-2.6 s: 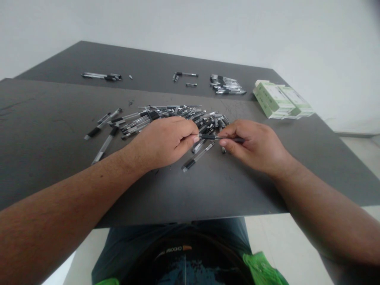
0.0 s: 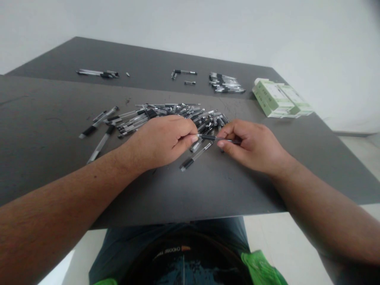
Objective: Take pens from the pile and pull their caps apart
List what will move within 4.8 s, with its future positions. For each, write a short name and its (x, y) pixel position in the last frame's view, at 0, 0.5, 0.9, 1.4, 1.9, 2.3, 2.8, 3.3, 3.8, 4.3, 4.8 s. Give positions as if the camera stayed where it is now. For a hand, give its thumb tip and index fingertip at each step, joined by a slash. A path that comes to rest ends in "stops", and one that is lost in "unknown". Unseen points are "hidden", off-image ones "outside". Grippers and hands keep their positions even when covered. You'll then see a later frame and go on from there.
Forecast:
black-grip pen with silver tip: (220, 139) (219, 139) (222, 136) (242, 118) (227, 143) (234, 144) (230, 147) (235, 145) (236, 146) (235, 150) (238, 148)
clear pen cap with black clip: hidden hidden hidden (187, 126) (203, 140) (209, 142) (204, 144) (210, 142) (210, 145) stops
left hand: (193, 136)/(191, 141) (193, 135)/(191, 140) (191, 132)/(194, 136) (191, 132)/(195, 121) (211, 149)/(205, 143) (208, 144)/(209, 147) (207, 149)/(205, 145) (208, 147)/(210, 146) (206, 149)/(208, 150) (206, 154)/(206, 151) (208, 150)/(212, 149)
right hand: (217, 143)/(218, 141) (217, 141)/(218, 144) (220, 138)/(221, 144) (234, 122)/(235, 121) (203, 148)/(215, 151) (210, 146)/(220, 151) (213, 149)/(217, 154) (212, 148)/(218, 151) (211, 153)/(222, 153) (215, 153)/(221, 156) (219, 150)/(223, 155)

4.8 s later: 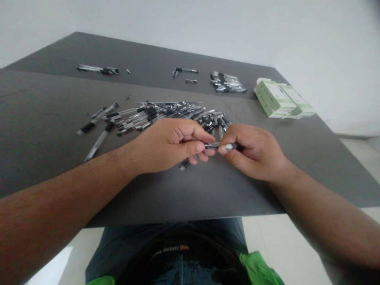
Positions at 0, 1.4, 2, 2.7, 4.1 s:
black-grip pen with silver tip: (239, 148) (235, 125) (228, 129) (226, 132) (225, 135)
clear pen cap with black clip: (212, 146) (201, 123) (205, 129) (205, 132) (205, 134)
left hand: (208, 149)/(212, 148) (191, 129)/(192, 123) (195, 133)/(196, 128) (194, 135)/(198, 132) (194, 135)/(198, 134)
right hand: (220, 149)/(224, 154) (230, 129)/(228, 129) (225, 133)/(222, 134) (222, 136)/(219, 136) (221, 138)/(216, 139)

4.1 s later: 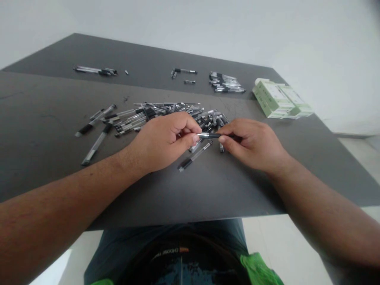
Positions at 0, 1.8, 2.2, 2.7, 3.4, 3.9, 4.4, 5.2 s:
black-grip pen with silver tip: (223, 136) (226, 91) (227, 93) (230, 94) stops
clear pen barrel with black grip: hidden (232, 134) (232, 134) (232, 134) (234, 132) (239, 132) (249, 121) (246, 118)
left hand: (193, 137)/(197, 136) (188, 133)/(195, 124) (189, 133)/(196, 125) (189, 133)/(195, 125) (189, 134)/(195, 125) (188, 135)/(194, 125) (188, 135)/(194, 125) (178, 129)/(181, 128)
right hand: (220, 139)/(215, 140) (228, 91)/(229, 91) (234, 97)/(233, 97) (238, 121)/(234, 119) (237, 136)/(232, 129) (244, 136)/(235, 128) (248, 132)/(243, 131) (237, 124)/(229, 121)

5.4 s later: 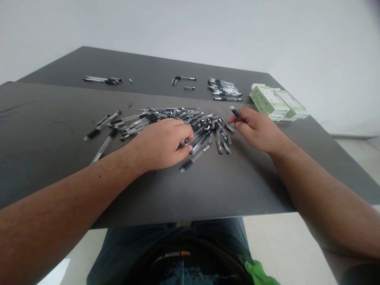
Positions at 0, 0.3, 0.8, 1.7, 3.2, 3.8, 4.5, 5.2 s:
clear pen barrel with black grip: (242, 120) (241, 121) (230, 130) (221, 131) (221, 131) (227, 126) (222, 131) (228, 129)
thin pen ink refill: hidden hidden hidden hidden hidden (195, 135) (194, 132) (183, 113)
left hand: (188, 146)/(188, 144) (187, 150)/(189, 145) (186, 149)/(187, 146) (184, 148)/(183, 148) (182, 147)/(181, 148) (189, 138)/(192, 135) (195, 135)/(191, 141) (182, 100)/(171, 105)
right hand: (236, 127)/(228, 124) (234, 127)/(227, 125) (222, 133)/(216, 131) (214, 133)/(208, 128) (210, 130)/(208, 130) (220, 125)/(215, 122) (211, 133)/(205, 124) (221, 130)/(217, 131)

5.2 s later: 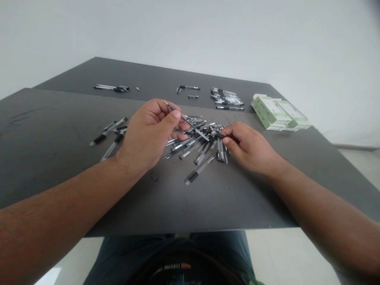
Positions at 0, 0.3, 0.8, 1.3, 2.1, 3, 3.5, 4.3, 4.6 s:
clear pen barrel with black grip: (231, 139) (231, 140) (230, 142) (225, 147) (222, 150) stops
thin pen ink refill: (188, 122) (187, 120) (190, 122) (201, 142) hidden hidden hidden hidden hidden
left hand: (187, 110)/(176, 114) (182, 105)/(173, 112) (187, 112)/(178, 114) (202, 149)/(203, 143) (195, 148)/(195, 150) stops
right hand: (224, 139)/(220, 140) (223, 141)/(219, 141) (222, 142)/(218, 142) (217, 148)/(215, 148) (216, 153)/(212, 149) (217, 153)/(218, 151) (218, 151)/(218, 155) (220, 154)/(220, 153) (220, 155)/(220, 151)

